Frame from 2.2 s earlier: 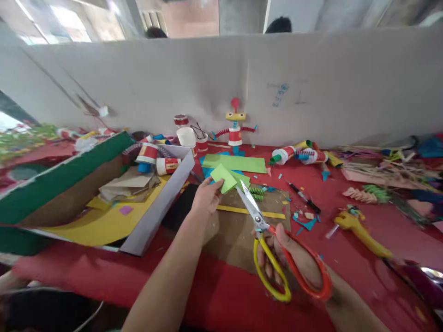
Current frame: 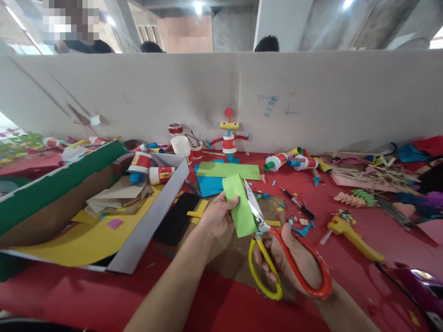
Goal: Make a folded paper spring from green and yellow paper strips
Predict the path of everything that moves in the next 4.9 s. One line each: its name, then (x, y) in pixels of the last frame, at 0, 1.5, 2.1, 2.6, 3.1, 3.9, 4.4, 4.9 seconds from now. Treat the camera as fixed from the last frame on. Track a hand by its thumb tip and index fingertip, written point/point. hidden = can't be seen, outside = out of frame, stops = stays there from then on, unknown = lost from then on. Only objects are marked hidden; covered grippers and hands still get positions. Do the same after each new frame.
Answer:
red and yellow handled scissors: (267, 231) (242, 174) (251, 172) (242, 171) stops
long light green paper strip: (239, 205) (215, 190) (224, 197) (237, 205) (236, 248) (235, 257) (225, 245) (226, 245)
tapered light green paper piece: hidden (227, 186) (238, 179) (239, 182) (233, 180) stops
paper cup robot figure: (229, 144) (229, 144) (229, 144) (229, 144) (229, 144) (212, 142) (220, 141) (234, 142)
left hand: (242, 198)/(239, 192) (223, 195)/(218, 190) (229, 195)/(225, 189) (226, 188)/(220, 180) (185, 239)/(184, 228) (253, 238)/(255, 239) (252, 228)/(255, 234) (254, 229)/(257, 234)
right hand: (277, 227)/(251, 238) (240, 174)/(242, 172) (252, 184)/(249, 177) (251, 219)/(251, 211) (298, 262)/(286, 257) (221, 158)/(224, 154) (218, 151)/(226, 144) (231, 149)/(240, 142)

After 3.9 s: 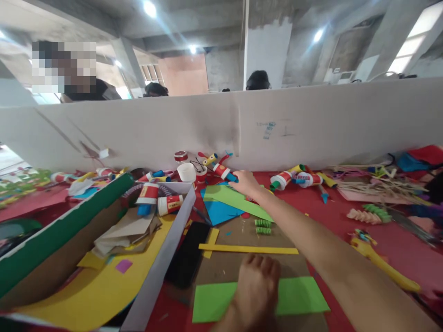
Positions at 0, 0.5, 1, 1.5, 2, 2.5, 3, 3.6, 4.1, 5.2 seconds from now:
long light green paper strip: (260, 298) (246, 282) (248, 283) (246, 284) (244, 282) (243, 281) (244, 283) (246, 286) (261, 296) (258, 314)
paper cup robot figure: (221, 171) (226, 165) (241, 165) (237, 166) (238, 166) (238, 166) (238, 166) (238, 167) (242, 168) (242, 168)
left hand: (275, 271)/(278, 273) (272, 260)/(277, 267) (275, 261)/(279, 266) (275, 263)/(280, 269) (273, 261)/(279, 271) (274, 262)/(279, 276) (276, 263)/(281, 277) (279, 267)/(283, 274) (257, 256)/(263, 250) outside/(283, 328)
right hand: (230, 183)/(232, 178) (225, 174)/(231, 166) (237, 172)/(244, 164) (232, 173)/(239, 166) (233, 172)/(240, 165) (234, 173)/(240, 165) (233, 173)/(240, 165) (235, 174)/(242, 167) (288, 221)/(283, 216) outside/(303, 327)

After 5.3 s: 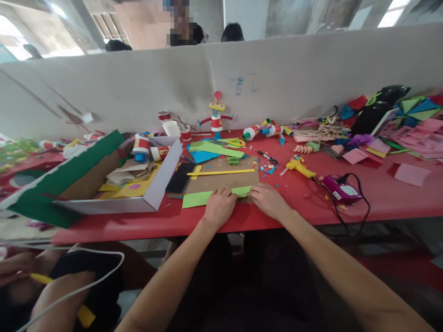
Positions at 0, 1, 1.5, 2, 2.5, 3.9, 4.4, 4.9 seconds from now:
long light green paper strip: (221, 196) (227, 193) (225, 193) (223, 195) (223, 196) (223, 193) (226, 199) (236, 187)
left hand: (235, 199)/(234, 201) (230, 193)/(222, 196) (229, 194)/(223, 196) (201, 199)/(196, 203) (178, 201)/(177, 204) (238, 209)/(237, 196) (226, 200)/(225, 200) (226, 197)/(229, 186)
right hand: (249, 197)/(247, 198) (257, 190)/(260, 192) (232, 209)/(232, 195) (233, 210)/(233, 195) (234, 210)/(233, 195) (249, 193)/(248, 186) (244, 211)/(247, 215) (258, 192)/(256, 175)

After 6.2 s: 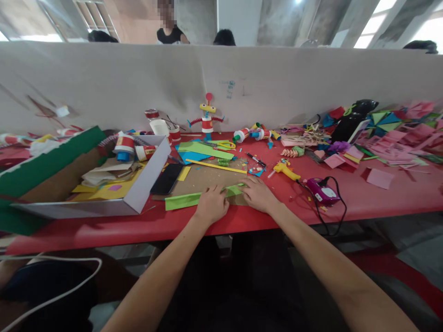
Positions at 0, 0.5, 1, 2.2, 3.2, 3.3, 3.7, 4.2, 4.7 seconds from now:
right hand: (245, 193)/(237, 188) (243, 193)/(240, 193) (242, 190)/(240, 192) (239, 194)/(231, 191) (232, 203)/(226, 192) stops

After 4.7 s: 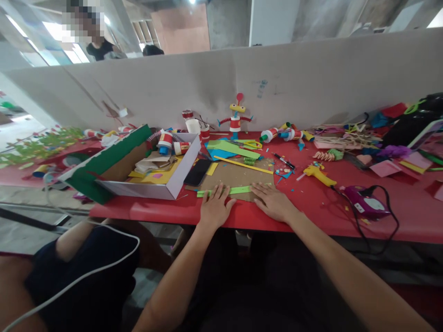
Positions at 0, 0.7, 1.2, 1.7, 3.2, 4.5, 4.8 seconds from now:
left hand: (233, 200)/(230, 187) (247, 200)/(250, 190) (246, 193)/(247, 194) (248, 185)/(247, 188) (250, 192)/(252, 190) (247, 190)/(249, 191) (247, 188)/(250, 190)
right hand: (256, 200)/(250, 188) (264, 198)/(258, 188) (270, 191)/(265, 189) (269, 185)/(271, 188) (269, 191)/(266, 192) (265, 190)/(259, 189) (268, 186)/(263, 186)

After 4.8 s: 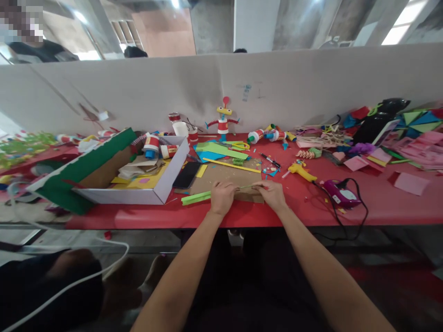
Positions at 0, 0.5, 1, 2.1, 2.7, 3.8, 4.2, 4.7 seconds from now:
long light green paper strip: (216, 194) (220, 194) (231, 191) (238, 192) (236, 186) (237, 189) (245, 191) (242, 191)
left hand: (236, 188)/(239, 190) (240, 191)/(244, 190) (228, 191)/(230, 193) (229, 192)/(231, 194) (198, 183)/(197, 179) (200, 182)/(202, 178) (240, 191)/(245, 190) (234, 191)/(238, 194)
right hand: (256, 185)/(251, 185) (251, 191)/(244, 189) (253, 189)/(246, 189) (249, 191)/(245, 191) (252, 187)/(249, 187) (253, 188)/(249, 189) (252, 190)/(248, 191) (251, 192)/(246, 191)

